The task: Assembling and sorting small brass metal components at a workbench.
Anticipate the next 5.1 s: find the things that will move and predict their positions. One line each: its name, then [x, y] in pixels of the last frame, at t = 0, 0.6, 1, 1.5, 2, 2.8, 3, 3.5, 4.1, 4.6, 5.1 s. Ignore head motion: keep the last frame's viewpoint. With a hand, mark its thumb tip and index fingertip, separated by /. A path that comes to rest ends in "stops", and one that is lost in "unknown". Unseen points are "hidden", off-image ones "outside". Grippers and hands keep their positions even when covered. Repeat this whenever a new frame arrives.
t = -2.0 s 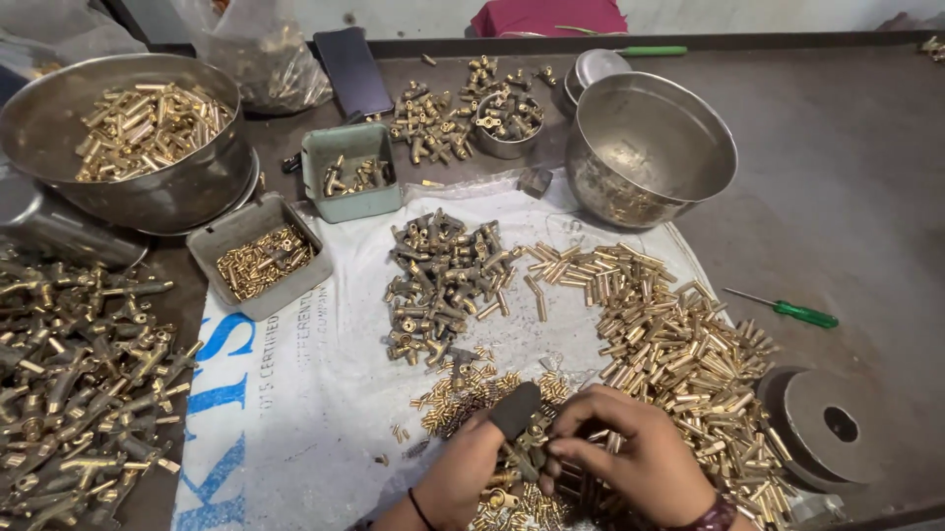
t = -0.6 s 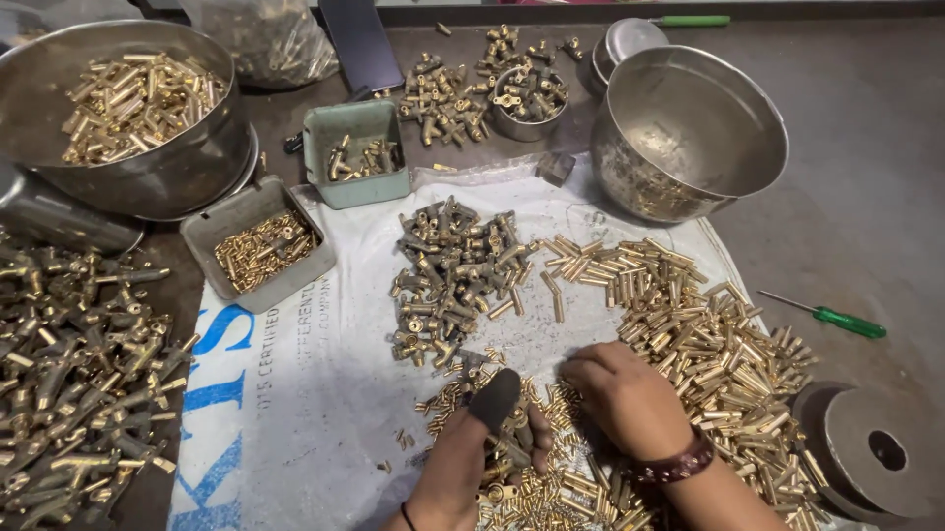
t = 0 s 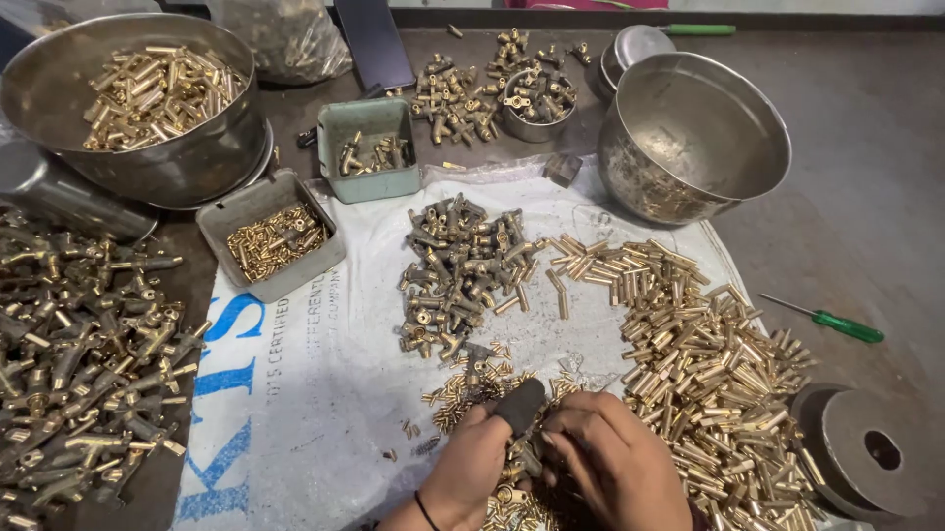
brass valve body: [523, 454] [447, 387] hidden hidden hidden hidden hidden hidden hidden hidden hidden
brass valve body: hidden hidden hidden [356, 308] [525, 410] [548, 437] [542, 437] [529, 418] [542, 427] [539, 435] [548, 461]
left hand: [526, 392]/[549, 423] [432, 396]/[465, 388] [275, 344]/[245, 311] [336, 321]/[350, 304] [530, 422]/[542, 402] [549, 465]/[560, 436] [559, 459]/[564, 437] [557, 440]/[563, 423] [550, 463]/[554, 445] [557, 469]/[564, 453] [574, 471]/[578, 481]
right hand: [556, 442]/[557, 423] [616, 467]/[619, 457] [671, 456]/[672, 446] [677, 452]/[675, 441] [554, 417]/[547, 392] [580, 428]/[575, 404] [567, 439]/[562, 417] [561, 310]/[570, 301] [564, 414]/[559, 392] [569, 438]/[578, 405] [575, 452]/[578, 412]

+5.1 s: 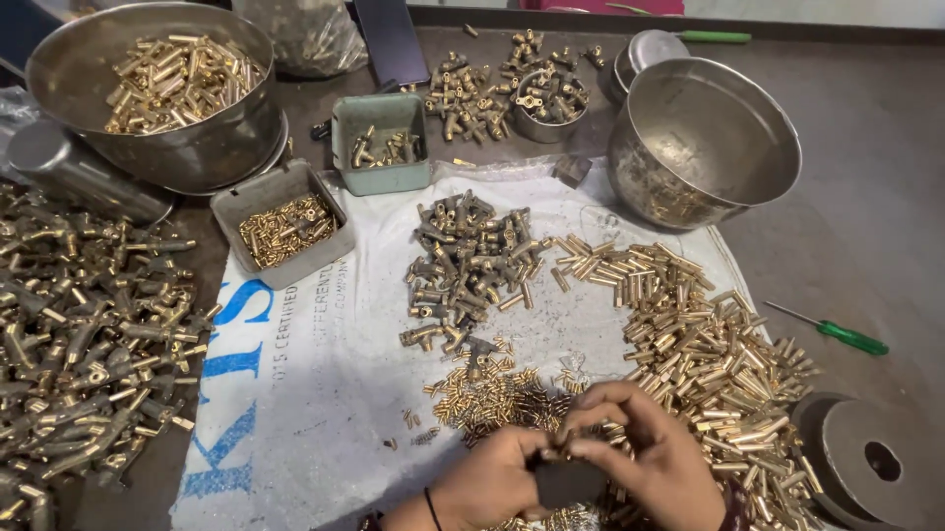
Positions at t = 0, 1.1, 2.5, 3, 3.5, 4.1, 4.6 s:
brass valve body: [551, 456] [518, 441] [538, 257] stops
brass valve body: hidden hidden [498, 379] [482, 374] [519, 417] [529, 415] [529, 429]
left hand: [576, 468]/[579, 479] [513, 389]/[534, 427] [513, 402]/[522, 367] [495, 405]/[514, 366] [517, 445]/[546, 410] [541, 437]/[542, 395] [546, 454]/[549, 404]
right hand: [578, 449]/[582, 410] [542, 430]/[544, 416] [545, 353]/[547, 334] [533, 397]/[531, 380] [576, 428]/[568, 415] [564, 430]/[555, 406] [559, 441]/[554, 426]

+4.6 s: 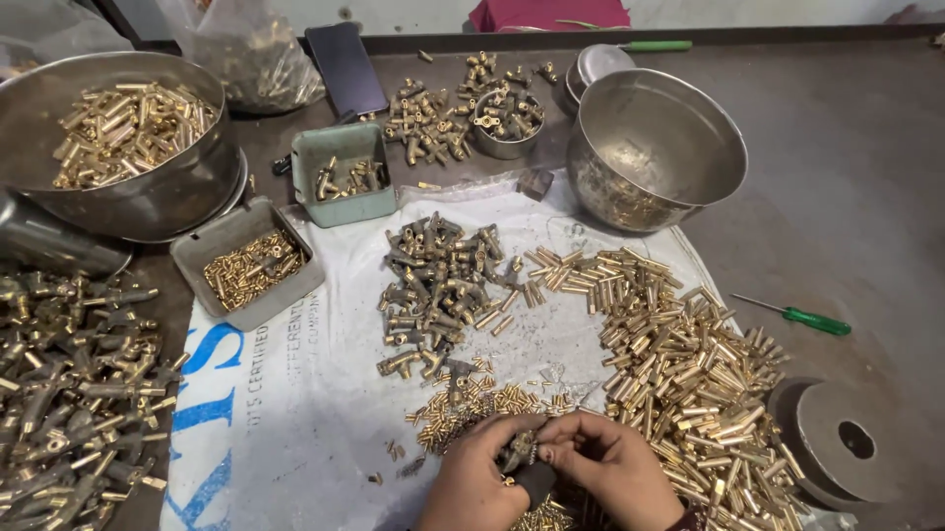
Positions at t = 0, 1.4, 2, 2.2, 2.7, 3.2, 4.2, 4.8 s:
brass valve body: [518, 448] [509, 428] [527, 435] [515, 428] [540, 454] [541, 461] [498, 442] [502, 453]
left hand: [537, 471]/[536, 420] [515, 457]/[525, 415] [543, 457]/[548, 432] [540, 453]/[552, 435] [559, 478]/[553, 464] [553, 489]/[557, 480] [499, 400]/[519, 433] [497, 398]/[515, 431]
right hand: [550, 455]/[543, 441] [570, 440]/[568, 411] [515, 339]/[504, 319] [513, 329]/[508, 314] [574, 432]/[566, 423] [563, 454]/[565, 432] [551, 384]/[545, 373] [530, 457]/[526, 434]

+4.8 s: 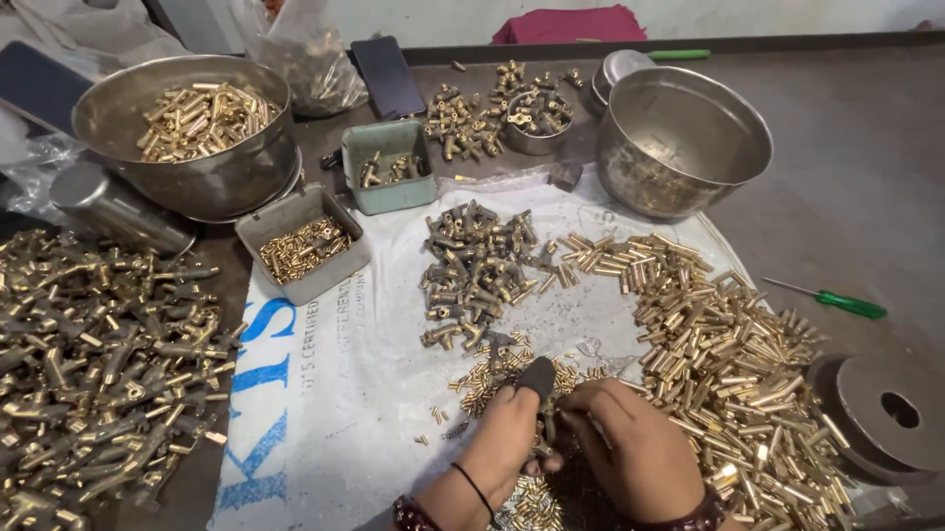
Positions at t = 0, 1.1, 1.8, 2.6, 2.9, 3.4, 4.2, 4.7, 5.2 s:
brass valve body: hidden [572, 400] [577, 416] [562, 425] [559, 403] [583, 421] [573, 426] [558, 423] [558, 455]
left hand: [538, 375]/[555, 408] [598, 411]/[603, 404] [594, 440]/[591, 417] [573, 448]/[581, 417] [585, 420]/[593, 403] [586, 448]/[589, 415] [578, 404]/[597, 426] [556, 373]/[583, 405] [567, 390]/[587, 418]
right hand: [573, 423]/[569, 401] [596, 338]/[577, 320] [597, 376]/[590, 359] [602, 472]/[582, 415] [656, 340]/[648, 319] [618, 399]/[614, 387] [619, 387]/[603, 367] [612, 380]/[609, 366] [594, 443]/[591, 417]

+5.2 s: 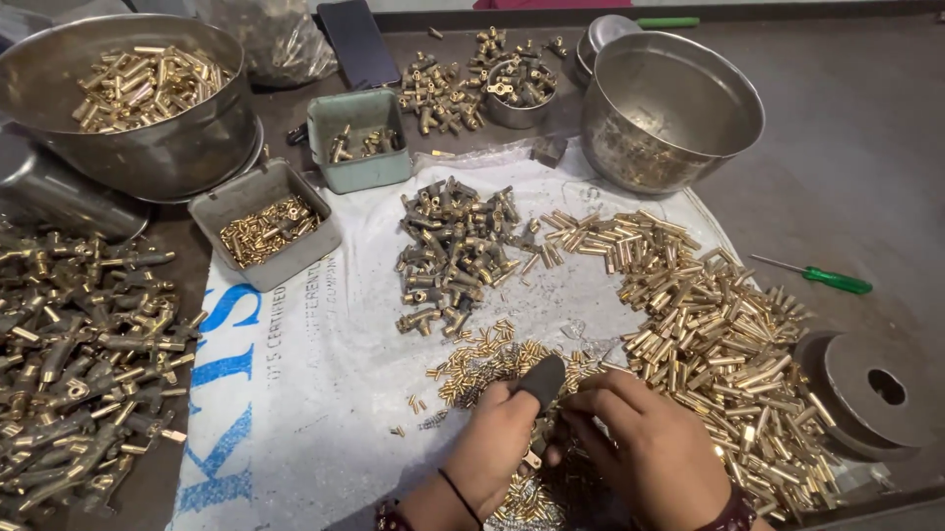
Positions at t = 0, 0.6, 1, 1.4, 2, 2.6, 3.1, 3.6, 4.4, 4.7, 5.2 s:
brass valve body: hidden hidden hidden hidden [491, 330] [547, 398] [568, 427] [534, 401] [535, 394] [540, 400] [563, 422]
left hand: [549, 373]/[569, 400] [552, 397]/[561, 421] [374, 387]/[392, 351] [396, 348]/[376, 293] [464, 336]/[486, 282] [545, 433]/[570, 392] [566, 459]/[581, 429] [555, 429]/[572, 390] [553, 424]/[572, 380] [547, 434]/[566, 396] [565, 452]/[577, 419]
right hand: [577, 427]/[573, 400] [573, 436]/[581, 414] [636, 446]/[652, 421] [656, 445]/[660, 430] [632, 424]/[610, 402] [605, 385]/[603, 355] [596, 427]/[599, 413] [619, 403]/[615, 381] [627, 355]/[612, 338] [591, 421]/[571, 374] [602, 401]/[595, 387]

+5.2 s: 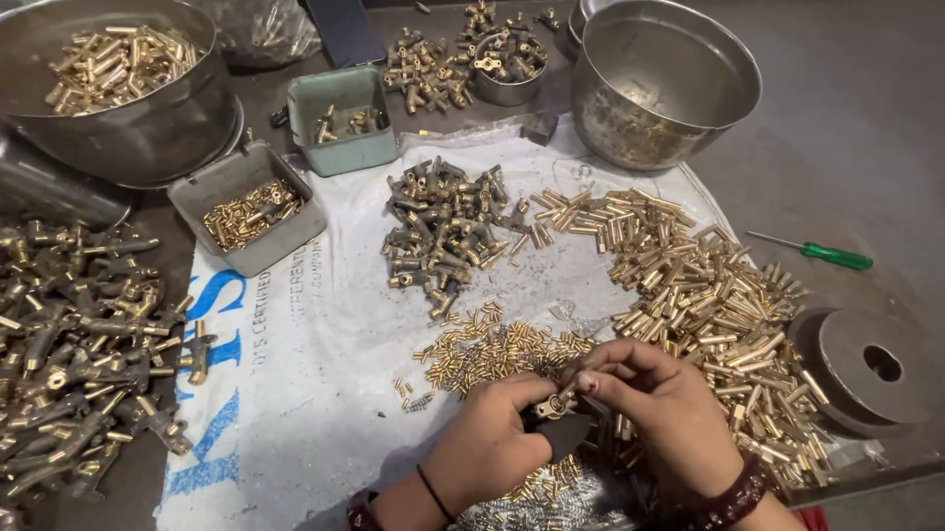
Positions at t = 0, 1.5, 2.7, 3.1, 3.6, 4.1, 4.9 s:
brass valve body: [554, 406] [528, 407] [526, 402] [528, 398] [530, 415] [536, 410] [503, 261]
left hand: [555, 435]/[568, 402] [529, 352]/[549, 395] [527, 358]/[549, 393] [513, 349]/[540, 393] [524, 367]/[533, 398] [540, 372]/[552, 403] [534, 369]/[501, 308]
right hand: [594, 384]/[587, 370] [580, 399]/[583, 376] [582, 403]/[581, 379] [572, 389]/[567, 365] [555, 410]/[558, 390] [551, 256]/[550, 238] [565, 307]/[561, 278]

